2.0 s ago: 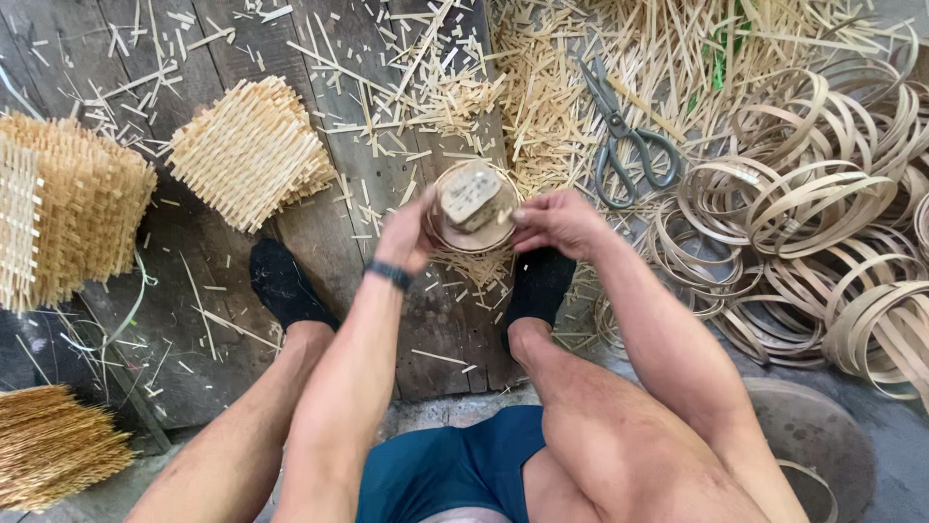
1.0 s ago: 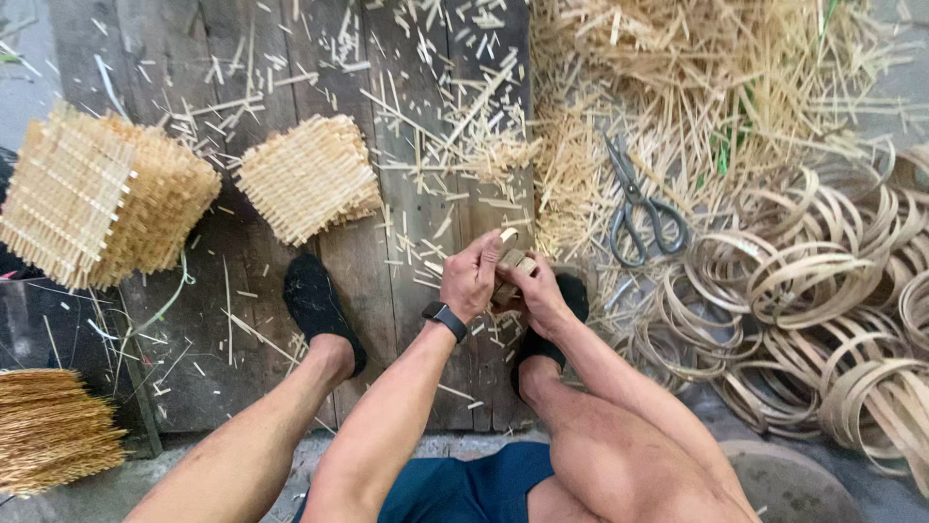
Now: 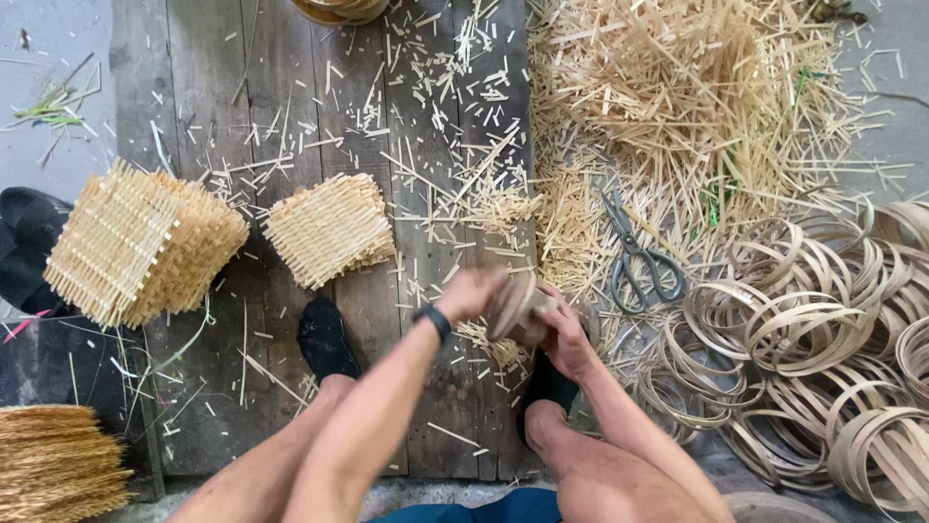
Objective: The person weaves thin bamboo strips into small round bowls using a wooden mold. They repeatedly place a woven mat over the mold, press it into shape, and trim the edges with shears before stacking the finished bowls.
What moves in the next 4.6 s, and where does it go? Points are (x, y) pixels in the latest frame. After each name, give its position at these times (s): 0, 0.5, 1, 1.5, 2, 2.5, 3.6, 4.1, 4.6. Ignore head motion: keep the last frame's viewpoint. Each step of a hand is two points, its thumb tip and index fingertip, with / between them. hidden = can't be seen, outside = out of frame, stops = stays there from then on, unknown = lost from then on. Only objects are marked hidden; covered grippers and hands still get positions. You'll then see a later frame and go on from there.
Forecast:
round wooden mold with block handle: (517, 308) (486, 287) (487, 284) (487, 284) (487, 284) hidden hidden hidden hidden
woven bamboo mat: (330, 228) (330, 228) (312, 208) (349, 231) (303, 215) (489, 301) (485, 294) (495, 295) (484, 293)
left hand: (504, 269)/(498, 288) (378, 263)/(350, 216) (308, 243)/(312, 239) (336, 272)/(324, 272) (266, 243)/(255, 246) (440, 294)/(434, 275) (459, 293)/(423, 256) (495, 300)/(488, 258) (449, 301)/(441, 292)
right hand: (542, 313)/(535, 290) (513, 297)/(509, 284) (531, 300)/(524, 307) (532, 301)/(525, 306) (534, 301)/(525, 303) (525, 278)/(523, 272) (519, 292)/(523, 280) stops

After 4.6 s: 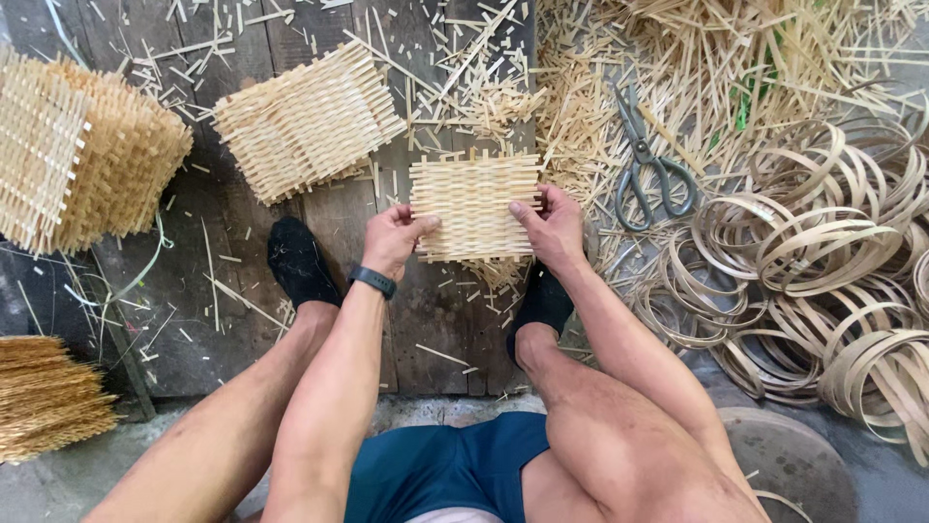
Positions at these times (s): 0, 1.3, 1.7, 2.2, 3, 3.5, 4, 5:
thin bamboo ring: hidden hidden hidden hidden hidden (602, 390) (519, 344) (481, 251)
left hand: (435, 218)/(427, 207) (436, 217)/(420, 201) (471, 252)/(466, 246) (467, 254)/(465, 250) (541, 304)/(537, 295) (559, 288)/(561, 293) (421, 174)/(465, 273) (440, 170)/(415, 200)
right hand: (512, 203)/(519, 186) (509, 208)/(521, 196) (508, 207)/(519, 194) (510, 204)/(521, 203) (837, 280)/(846, 280) (619, 315)/(615, 308) (459, 288)/(477, 282) (527, 176)/(552, 221)

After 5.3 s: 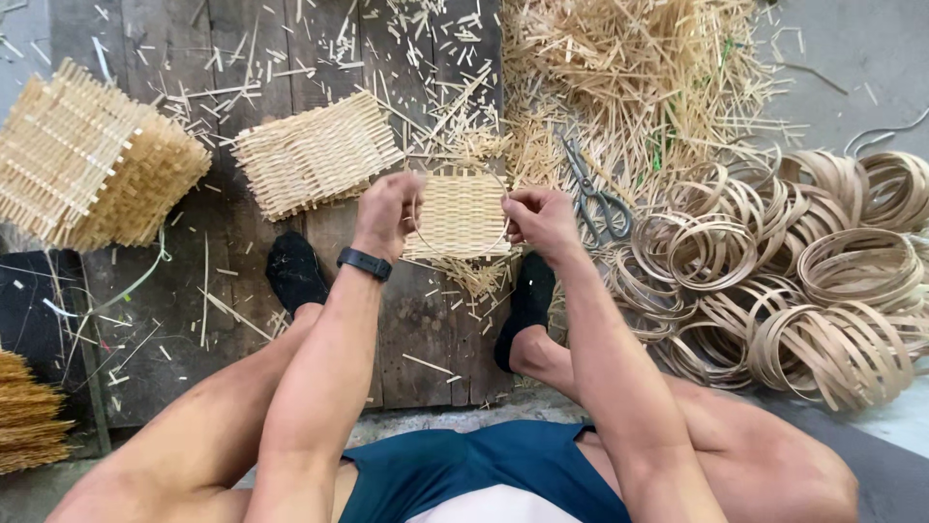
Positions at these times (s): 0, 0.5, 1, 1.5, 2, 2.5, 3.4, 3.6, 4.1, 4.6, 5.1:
woven bamboo mat: (459, 216) (459, 216) (459, 216) (459, 216) (476, 213) (486, 209) (484, 209) (481, 209) (476, 214) (478, 208) (470, 224)
thin bamboo ring: (462, 212) (461, 217) (464, 220) (469, 219) (474, 225) (482, 223) (478, 225) (473, 225) (468, 231) (468, 225) (463, 240)
left hand: (419, 182)/(416, 184) (424, 218)/(419, 212) (428, 219)/(420, 214) (433, 219)/(426, 214) (466, 189)/(465, 182) (476, 182)/(476, 184) (471, 184)/(472, 184) (466, 181)/(466, 180) (466, 190)/(462, 195) (459, 187)/(450, 181) (431, 220)/(432, 220)
right hand: (503, 203)/(503, 207) (499, 213)/(503, 208) (501, 214)/(504, 209) (506, 214)/(511, 211) (497, 220)/(508, 227) (475, 258)/(473, 273) (474, 257)/(472, 263) (484, 253)/(475, 274) (497, 208)/(503, 221) (491, 160)/(482, 173) (451, 191)/(469, 200)

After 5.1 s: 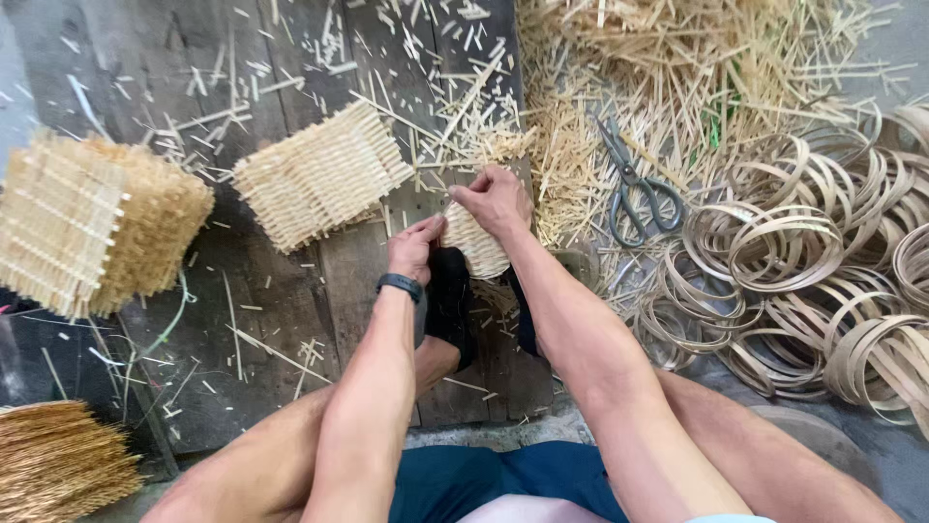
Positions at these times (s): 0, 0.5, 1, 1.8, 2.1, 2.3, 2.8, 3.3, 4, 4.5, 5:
round wooden mold with block handle: hidden hidden hidden (487, 226) (504, 204) (498, 210) (515, 207) (517, 213) (511, 216) stops
woven bamboo mat: (473, 237) (479, 206) (461, 219) (480, 219) (498, 198) (493, 206) (510, 202) (512, 207) (508, 212) stops
thin bamboo ring: (473, 238) (478, 209) (459, 224) (484, 222) (499, 200) (494, 207) (511, 204) (513, 209) (509, 213) stops
grey metal shears: (631, 180) (631, 180) (631, 180) (623, 174) (630, 193) (629, 230) (577, 198) (579, 197) (571, 196) stops
left hand: (437, 218)/(439, 215) (486, 248)/(483, 167) (469, 232)/(460, 169) (510, 253)/(463, 202) (497, 238)/(502, 187) (493, 243)/(508, 187) (537, 227)/(504, 186) (519, 239)/(525, 190) (532, 247)/(533, 211) (507, 255)/(531, 231) (506, 252)/(510, 194)
right hand: (451, 192)/(474, 196) (495, 243)/(492, 246) (496, 241)/(488, 253) (616, 215)/(644, 184) (622, 222)/(629, 215) (607, 241)/(635, 239) (580, 225)/(607, 196) (606, 214)/(615, 199) (586, 216)/(611, 195) (598, 216)/(608, 199) (597, 210)/(610, 205)

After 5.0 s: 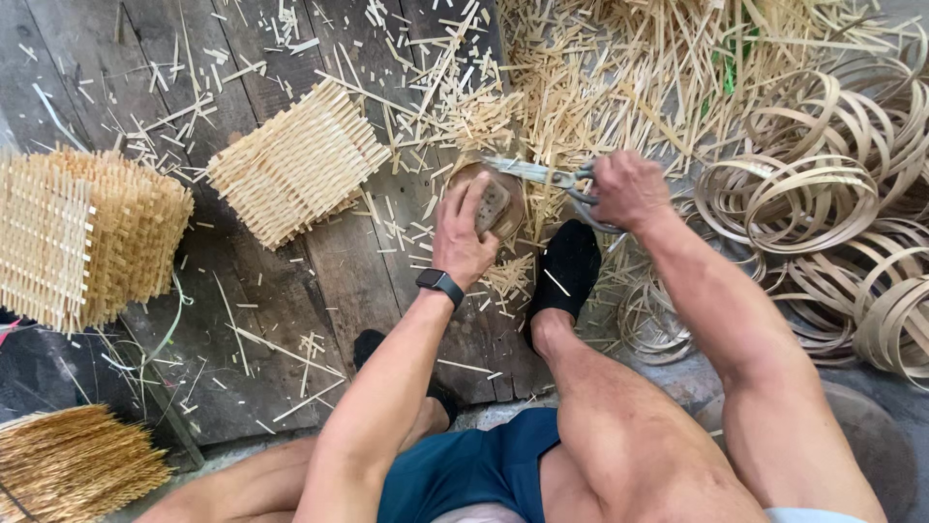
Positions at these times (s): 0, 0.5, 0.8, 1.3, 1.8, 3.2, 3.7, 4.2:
round wooden mold with block handle: (486, 200) (481, 205) (484, 207) (484, 212) (486, 211) (496, 228) (492, 209) (485, 202)
woven bamboo mat: (483, 200) (480, 205) (481, 207) (481, 211) (485, 211) (498, 221) (494, 211) (486, 205)
thin bamboo ring: (483, 200) (480, 205) (481, 207) (481, 211) (485, 211) (498, 221) (494, 211) (486, 205)
grey metal shears: (559, 179) (556, 179) (549, 180) (554, 183) (564, 180) (635, 142) stops
left hand: (487, 235)/(483, 176) (502, 228)/(462, 177) (500, 232)/(474, 176) (503, 242)/(479, 181) (500, 248)/(498, 188) (498, 192)/(496, 182) (462, 222)/(470, 222) (459, 224)/(468, 219)
right hand: (592, 184)/(608, 177) (592, 191)/(605, 174) (583, 187)/(601, 178) (595, 188)/(604, 177) (597, 188)/(616, 188) (517, 202)/(522, 199) (521, 213)/(528, 219) (519, 215)/(525, 216)

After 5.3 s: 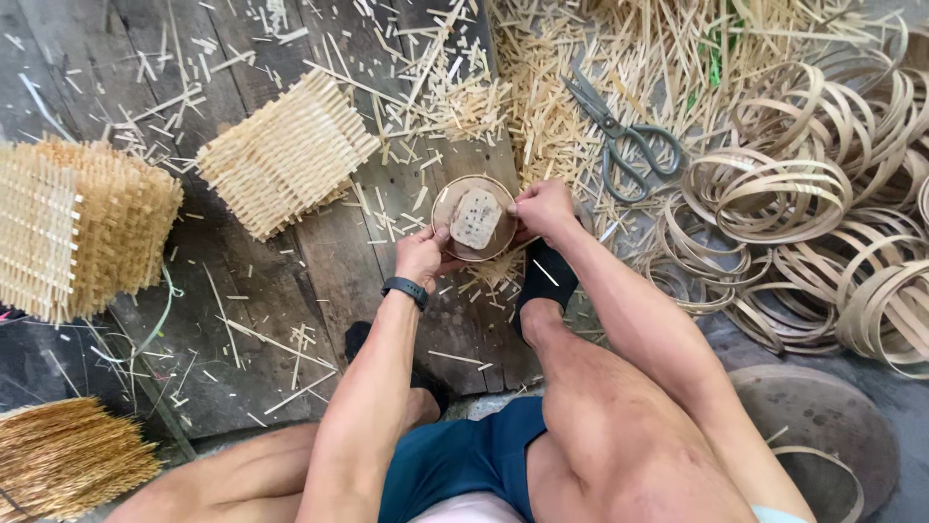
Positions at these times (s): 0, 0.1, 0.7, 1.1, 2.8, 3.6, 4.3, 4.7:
round wooden mold with block handle: (475, 218) (477, 218) (505, 210) (505, 209) (502, 231) (476, 196) hidden hidden
woven bamboo mat: (475, 219) (477, 219) (500, 201) (506, 201) outside hidden hidden hidden
thin bamboo ring: (475, 219) (477, 219) (500, 201) (506, 201) outside hidden hidden hidden
woven bamboo mat: (296, 148) (296, 148) (296, 148) (296, 148) (296, 148) (311, 137) (468, 199) (467, 191)
left hand: (445, 227)/(456, 225) (445, 225)/(455, 222) (475, 192)/(473, 176) (482, 167)/(480, 167) (458, 181)/(466, 167) (330, 166)/(317, 131) (468, 249)/(475, 230) (433, 198)/(426, 195)
right hand: (512, 206)/(516, 208) (512, 203)/(520, 205) (494, 216)/(525, 194) (499, 212)/(529, 186) (519, 233)/(507, 205) (493, 193)/(498, 172) (515, 183)/(516, 171) (506, 184)/(516, 175)

